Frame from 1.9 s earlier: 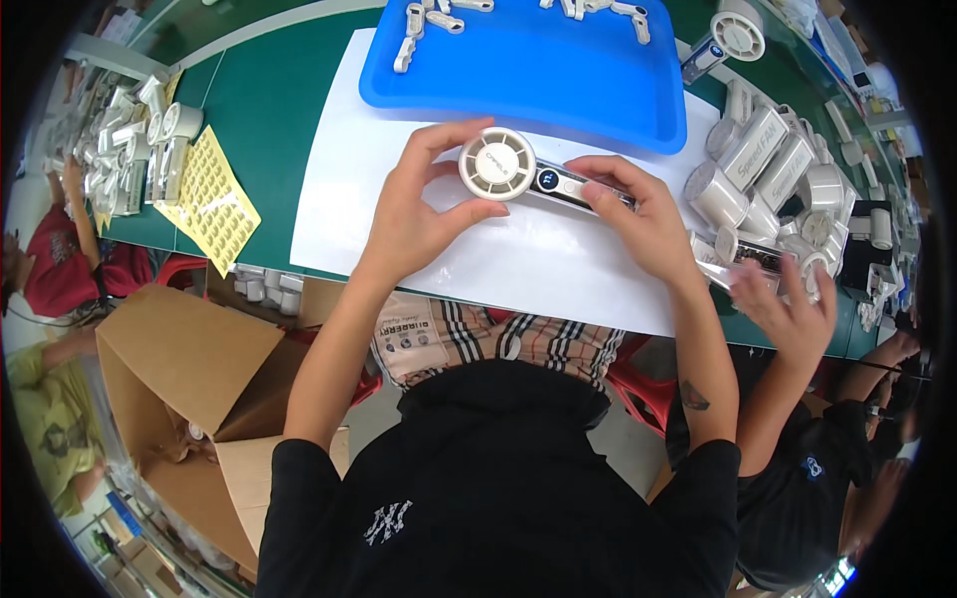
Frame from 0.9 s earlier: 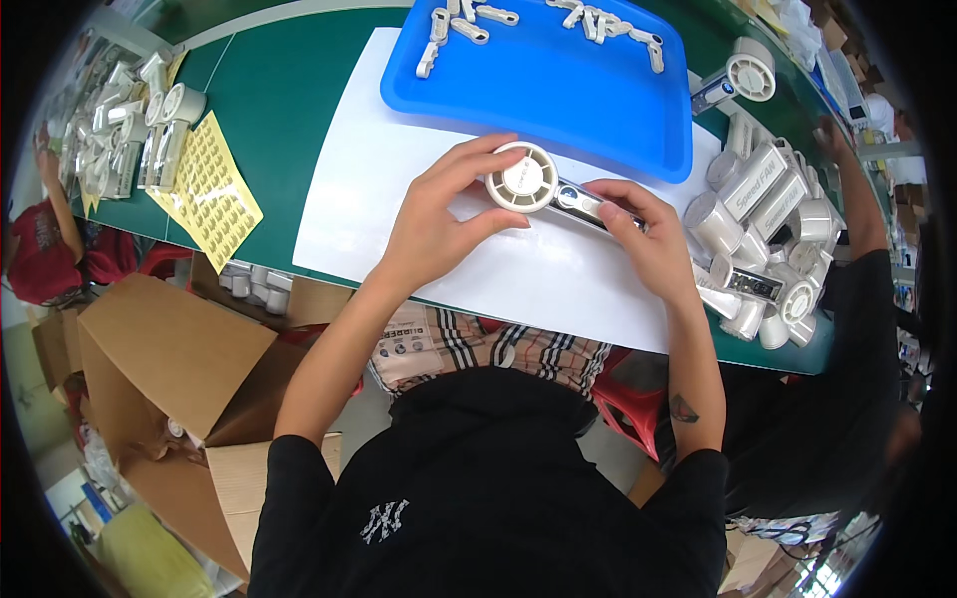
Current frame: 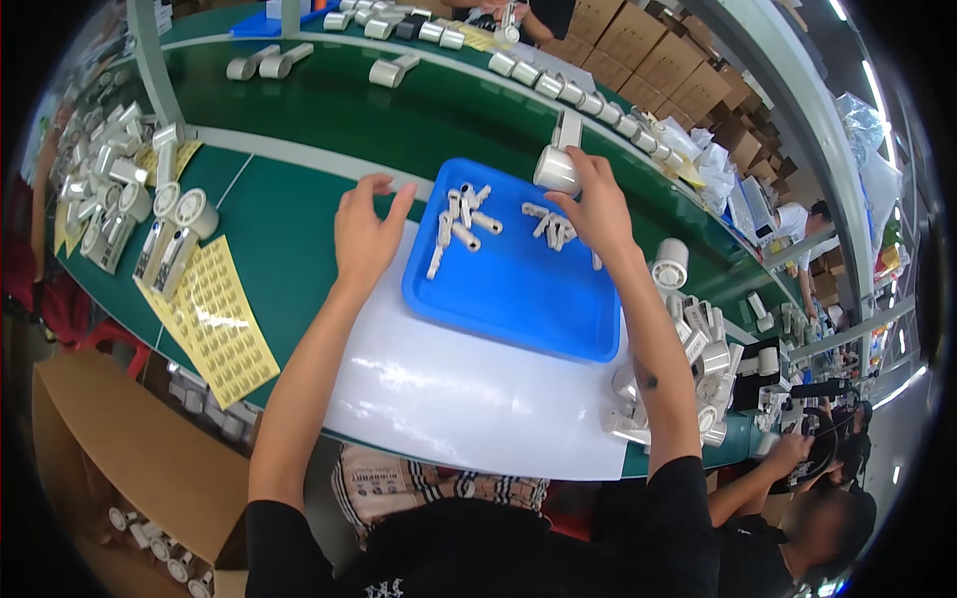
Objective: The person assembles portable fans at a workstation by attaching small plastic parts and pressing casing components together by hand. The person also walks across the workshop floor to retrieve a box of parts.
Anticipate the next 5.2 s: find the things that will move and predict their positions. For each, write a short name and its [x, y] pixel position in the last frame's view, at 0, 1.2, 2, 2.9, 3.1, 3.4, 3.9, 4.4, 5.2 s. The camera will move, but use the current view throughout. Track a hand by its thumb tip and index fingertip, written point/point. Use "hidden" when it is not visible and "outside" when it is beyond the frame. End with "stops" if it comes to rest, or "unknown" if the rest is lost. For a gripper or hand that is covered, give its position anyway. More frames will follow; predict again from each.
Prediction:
white handheld fan: [559, 157] [557, 134] stops
white handheld fan: hidden [640, 362] [662, 375] [492, 386] [497, 381] [501, 381] [496, 384] [497, 385] [510, 392]
small white plastic button cover: [486, 223] [486, 223] [486, 223] [486, 223] [486, 223] [463, 232] [570, 335] [611, 458] [542, 396]
left hand: [410, 195]/[386, 185] [374, 194]/[352, 181] [505, 323]/[500, 281] [483, 419]/[479, 355] [490, 403]/[480, 345] [491, 401]/[486, 357] [488, 407]/[490, 361] [485, 407]/[486, 358] [500, 404]/[518, 371]
right hand: [552, 198]/[570, 148] [663, 337]/[677, 319] [710, 375]/[715, 350] [530, 307]/[532, 303] [492, 252]/[496, 239] [462, 244]/[469, 233] [571, 344]/[558, 299] [612, 446]/[611, 442] [540, 407]/[539, 390]

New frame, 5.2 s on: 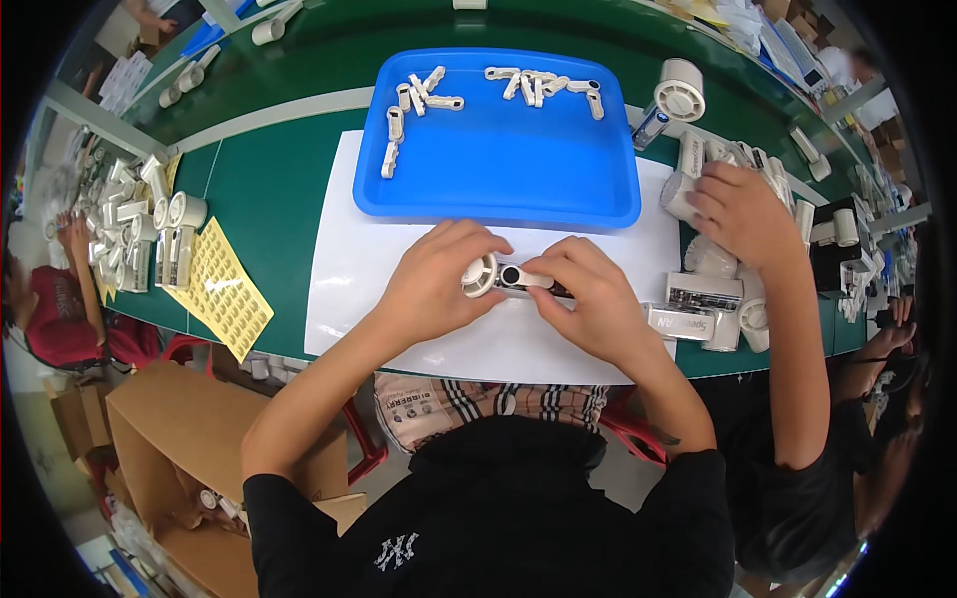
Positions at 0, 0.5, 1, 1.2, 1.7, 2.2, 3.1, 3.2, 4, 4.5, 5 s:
white handheld fan: [508, 280] [531, 285] [538, 290] [537, 290] [535, 266] [525, 263] [535, 284] [538, 275] [501, 242] [494, 50] [553, 19]
small white plastic button cover: [526, 278] [531, 272] [522, 257] [522, 258] [542, 262] [535, 258] [533, 302] [534, 293] [526, 240] hidden hidden
left hand: [494, 296]/[503, 252] [508, 296]/[524, 245] [505, 286]/[534, 237] [505, 287]/[535, 236] [517, 281]/[523, 241] [515, 272]/[523, 243] [517, 295]/[522, 261] [520, 288]/[520, 252] [481, 315]/[463, 196] [415, 131]/[368, 99] [317, 136]/[295, 137]
right hand: [539, 292]/[531, 271] [547, 281]/[542, 259] [537, 267]/[529, 246] [535, 268]/[528, 247] [558, 272]/[556, 251] [554, 265]/[547, 248] [537, 309]/[532, 258] [535, 305]/[533, 255] [571, 233]/[559, 181] [508, 108]/[502, 27] [559, 51]/[559, 12]

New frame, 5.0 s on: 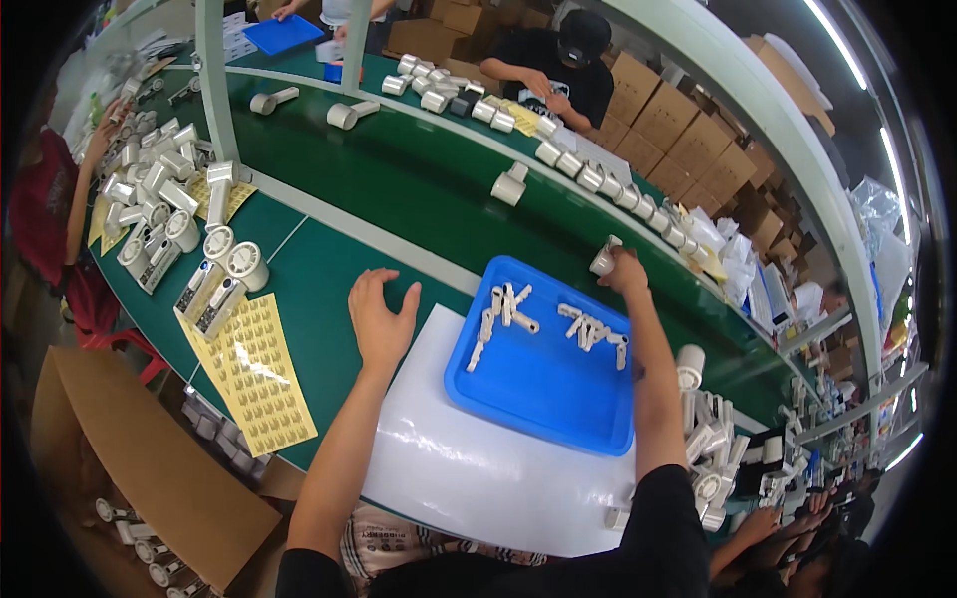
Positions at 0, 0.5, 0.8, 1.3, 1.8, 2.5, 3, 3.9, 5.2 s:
white handheld fan: hidden hidden [667, 447] [694, 476] [526, 459] [554, 485] [550, 473] [534, 466] [543, 491]
small white plastic button cover: [525, 321] [525, 321] [525, 321] [525, 321] [525, 321] [555, 439] [595, 469] [551, 464] [529, 495]
left hand: [413, 288]/[392, 275] [391, 279]/[376, 268] [394, 272]/[382, 262] [556, 468]/[583, 405] [506, 491]/[518, 441] [531, 460]/[531, 418] [547, 503]/[560, 456] [525, 470]/[541, 452] [508, 488]/[531, 482]
right hand: [599, 287]/[613, 252] [614, 335]/[614, 324] [659, 473]/[668, 447] [715, 465]/[742, 442] [552, 361]/[559, 345] [561, 456]/[564, 433] [589, 483]/[594, 461] [555, 473]/[554, 459] [528, 502]/[538, 470]

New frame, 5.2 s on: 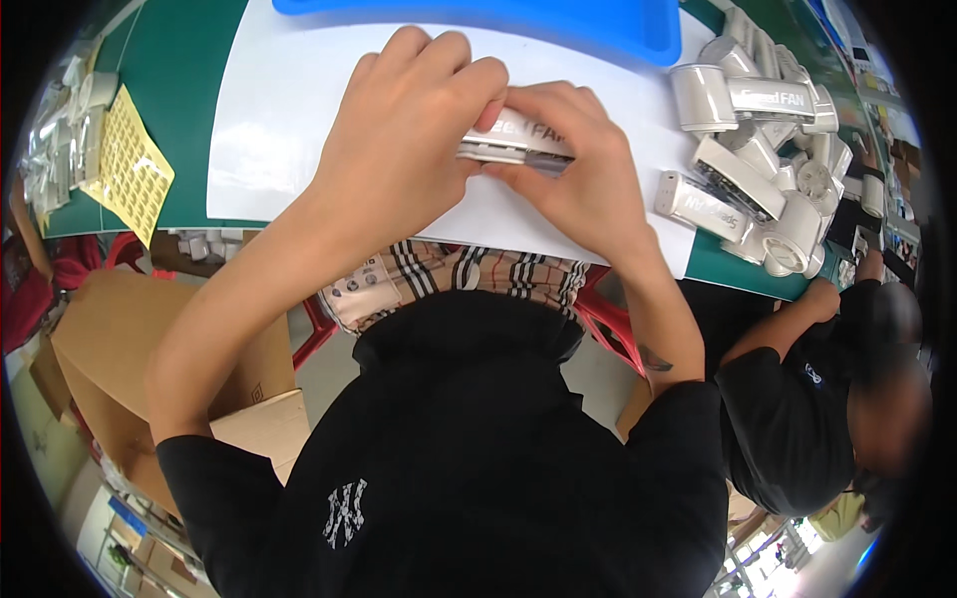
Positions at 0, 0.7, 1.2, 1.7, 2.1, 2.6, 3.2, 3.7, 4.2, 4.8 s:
white handheld fan: [505, 135] [464, 100] outside outside outside hidden hidden hidden hidden hidden
white handheld fan: [736, 99] [736, 99] [736, 99] hidden hidden hidden hidden [720, 106] [502, 20] [499, 85]
small white plastic button cover: [493, 152] [506, 120] outside hidden hidden hidden hidden hidden hidden hidden
left hand: [451, 143]/[475, 117] [448, 143]/[490, 53] [528, 67]/outside outside outside outside outside outside [504, 132]/outside [461, 145]/[478, 64]
right hand: [502, 170]/[499, 101] [517, 132]/[518, 82] [548, 134]/[628, 21] outside unknown

